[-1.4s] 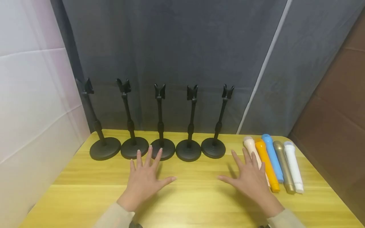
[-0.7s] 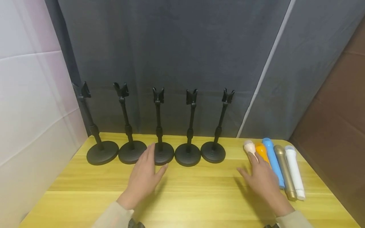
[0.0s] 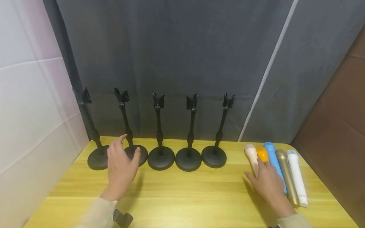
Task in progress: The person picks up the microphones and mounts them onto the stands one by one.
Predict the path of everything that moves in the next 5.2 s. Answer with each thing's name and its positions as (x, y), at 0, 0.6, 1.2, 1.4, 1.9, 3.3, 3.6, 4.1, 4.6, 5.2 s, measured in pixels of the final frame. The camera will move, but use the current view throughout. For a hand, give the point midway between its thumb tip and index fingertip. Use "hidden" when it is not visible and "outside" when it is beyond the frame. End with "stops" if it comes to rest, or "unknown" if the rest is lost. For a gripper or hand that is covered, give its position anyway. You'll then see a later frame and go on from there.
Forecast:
black microphone stand: (95, 134) (95, 134) (95, 134) (95, 134) (90, 123) (90, 134) (91, 136) (103, 152) (125, 156) (151, 151)
pale pink microphone: (254, 161) (254, 161) (252, 157) (252, 156) (254, 157) (264, 166) (262, 164) (259, 158) (255, 156) (249, 149)
left hand: (125, 142) (87, 123) (81, 115) (79, 115) (86, 119) (84, 130) (86, 137) (100, 148) (122, 148) (148, 151)
right hand: (243, 164) (243, 168) (243, 166) (245, 164) (251, 162) (254, 159) (251, 159) (247, 151) (242, 151) (234, 147)

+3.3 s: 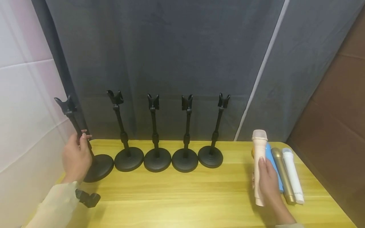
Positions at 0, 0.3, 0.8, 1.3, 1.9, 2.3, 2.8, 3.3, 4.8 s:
black microphone stand: (81, 137) (81, 140) (94, 157) (117, 160) (145, 153) (162, 154) (185, 156) (194, 157) (209, 166)
pale pink microphone: (259, 165) (257, 163) (254, 157) (250, 156) (245, 150) (241, 141) (235, 131) (230, 127) (229, 114)
left hand: (78, 133) (80, 140) (95, 151) (117, 151) (144, 153) (160, 161) (181, 163) (190, 165) (206, 173)
right hand: (250, 158) (247, 158) (243, 151) (238, 151) (230, 147) (229, 139) (225, 128) (216, 126) (214, 113)

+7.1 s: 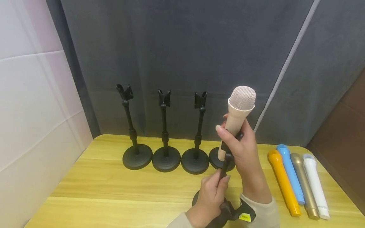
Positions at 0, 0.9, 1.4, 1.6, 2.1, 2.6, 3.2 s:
right hand: (214, 124) (212, 126) (211, 126) (211, 127) (211, 127) (224, 123) (228, 159)

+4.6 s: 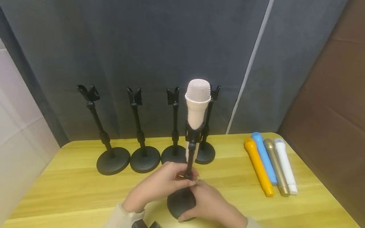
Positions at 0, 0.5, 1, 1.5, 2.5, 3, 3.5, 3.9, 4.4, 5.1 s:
black microphone stand: (189, 172) (190, 172) (190, 172) (190, 174) (189, 178) stops
pale pink microphone: (195, 120) (196, 120) (196, 119) (195, 119) (195, 143) stops
left hand: (188, 179) (188, 180) (188, 180) (188, 181) (186, 178) (185, 179) (183, 182) (182, 182) (182, 186) (177, 202)
right hand: (172, 195) (177, 198) (177, 198) (175, 193) (176, 194) (175, 194) (177, 197) (176, 196) (174, 194) (178, 203)

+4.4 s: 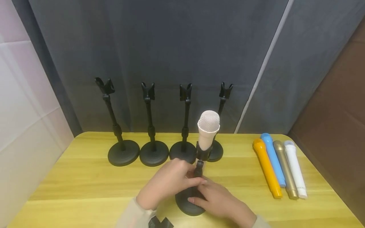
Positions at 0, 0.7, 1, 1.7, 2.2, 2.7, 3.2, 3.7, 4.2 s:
black microphone stand: (198, 175) (197, 176) (205, 176) (235, 167) (245, 154) (247, 141) (245, 132) stops
pale pink microphone: (205, 140) (205, 140) (212, 141) (241, 135) (252, 124) (254, 114) (250, 107) stops
left hand: (190, 181) (184, 196) (190, 197) (216, 191) (225, 175) (228, 160) (227, 151) (226, 151) (223, 153)
right hand: (181, 189) (185, 198) (191, 200) (219, 190) (229, 176) (231, 163) (231, 154) (228, 150) (241, 148)

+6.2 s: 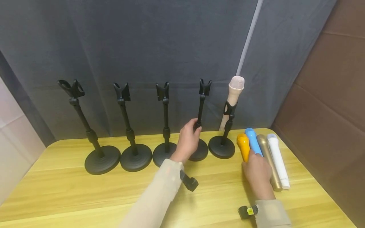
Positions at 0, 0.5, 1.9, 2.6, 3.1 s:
black microphone stand: (198, 125) (199, 125) (198, 143) (197, 146) (198, 148)
orange microphone: (246, 151) (249, 147) (222, 142) (217, 133) (226, 124)
left hand: (192, 122) (193, 123) (192, 144) (193, 149) (193, 151)
right hand: (240, 159) (243, 154) (223, 134) (216, 131) (221, 127)

